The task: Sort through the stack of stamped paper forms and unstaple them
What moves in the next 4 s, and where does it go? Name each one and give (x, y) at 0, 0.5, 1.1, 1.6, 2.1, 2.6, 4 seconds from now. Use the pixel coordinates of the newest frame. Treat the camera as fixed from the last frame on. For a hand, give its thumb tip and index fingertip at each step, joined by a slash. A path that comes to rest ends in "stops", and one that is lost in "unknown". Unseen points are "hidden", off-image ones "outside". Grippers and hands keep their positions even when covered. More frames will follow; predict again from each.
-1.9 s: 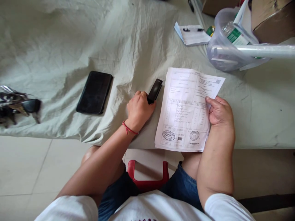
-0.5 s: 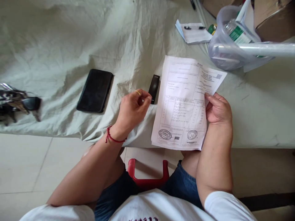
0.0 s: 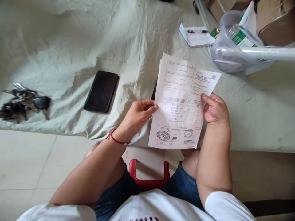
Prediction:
stack of stamped paper forms: (181, 103) (176, 109) (179, 107) (178, 107) (182, 106) (176, 110) (178, 113)
right hand: (199, 94)/(200, 90) (196, 97)/(199, 93) (201, 96)/(203, 94) (200, 95)/(201, 93) (214, 93)/(218, 90) (198, 96)/(201, 94) (201, 97)/(206, 92)

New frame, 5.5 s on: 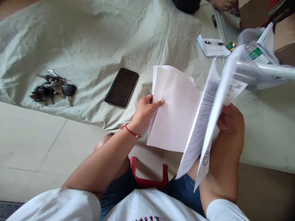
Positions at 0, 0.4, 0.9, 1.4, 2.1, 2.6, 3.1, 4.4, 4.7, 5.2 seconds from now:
stack of stamped paper forms: (190, 115) (185, 115) (186, 111) (188, 112) (189, 110) (186, 111) (186, 119) (167, 184) (164, 179) (164, 168)
left hand: (167, 100)/(160, 100) (167, 99)/(161, 100) (160, 100)/(156, 88) (162, 101)/(160, 105) (166, 100)/(159, 105) (165, 103)/(165, 105) (167, 107)/(164, 111) (160, 186)/(151, 171) (154, 186)/(150, 166) (146, 178)/(149, 166)
right hand: (214, 103)/(217, 99) (202, 103)/(206, 99) (207, 102)/(213, 98) (208, 100)/(211, 96) (209, 100)/(212, 98) (206, 101)/(209, 99) (206, 118)/(210, 116) (180, 185)/(177, 170) (181, 179)/(180, 165) (178, 181)/(175, 166)

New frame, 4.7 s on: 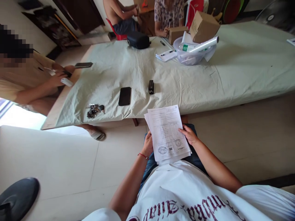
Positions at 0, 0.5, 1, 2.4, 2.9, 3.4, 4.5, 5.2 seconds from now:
stack of stamped paper forms: (167, 134) (166, 130) (164, 131) (167, 127) (165, 129) (166, 128) (171, 126) (170, 126)
left hand: (159, 132)/(156, 131) (156, 137)/(158, 136) (160, 148)/(159, 145) (154, 140)/(155, 140) (155, 143)/(156, 141) (153, 140)/(155, 140) (153, 140)/(155, 139) (158, 143)/(156, 140)

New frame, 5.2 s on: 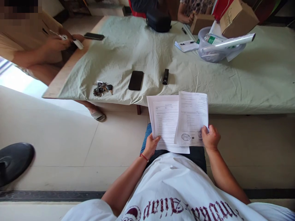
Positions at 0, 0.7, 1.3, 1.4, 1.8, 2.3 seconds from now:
stack of stamped paper forms: (178, 122) (173, 124) (179, 120) (179, 120) (173, 123) (178, 121)
left hand: (163, 136)/(160, 133) (165, 138)/(161, 134) (160, 134)/(159, 135) (161, 134)/(159, 134) (162, 135)/(160, 132) (158, 131)/(160, 132)
right hand: (204, 127)/(208, 131) (184, 129)/(187, 127) (194, 126)/(196, 124) (195, 126)/(196, 124) (183, 129)/(186, 125) (192, 126)/(194, 125)

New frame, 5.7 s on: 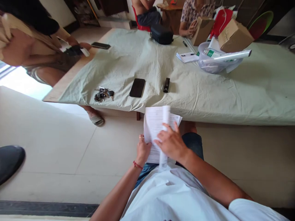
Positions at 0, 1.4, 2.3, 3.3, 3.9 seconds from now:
stack of stamped paper forms: (159, 134) (172, 112) (189, 78) (177, 111) (172, 129)
left hand: (151, 138)/(148, 135) (160, 126)/(159, 125) (175, 97)/(174, 92) (167, 113)/(169, 116) (163, 118)/(165, 123)
right hand: (154, 141)/(155, 142) (180, 119)/(182, 112) (187, 95)/(188, 86) (187, 113)/(183, 117) (181, 130)/(179, 131)

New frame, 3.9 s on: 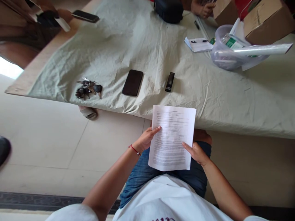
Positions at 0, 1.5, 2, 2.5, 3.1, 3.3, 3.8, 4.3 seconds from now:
stack of stamped paper forms: (172, 138) (170, 147) (178, 131) (182, 123) (179, 118) (181, 116) (180, 115) (178, 117)
left hand: (163, 127)/(164, 129) (158, 124)/(159, 132) (164, 117)/(164, 125) (168, 109)/(168, 117) (168, 107)/(167, 115) (170, 109)/(169, 117) (169, 110)/(169, 119) (168, 112)/(167, 121)
right hand: (183, 140)/(179, 139) (172, 114)/(173, 120) (175, 99)/(179, 102) (174, 93)/(179, 95) (173, 92)/(179, 92) (176, 89)/(181, 91) (179, 86)/(176, 83) (175, 89)/(168, 83)

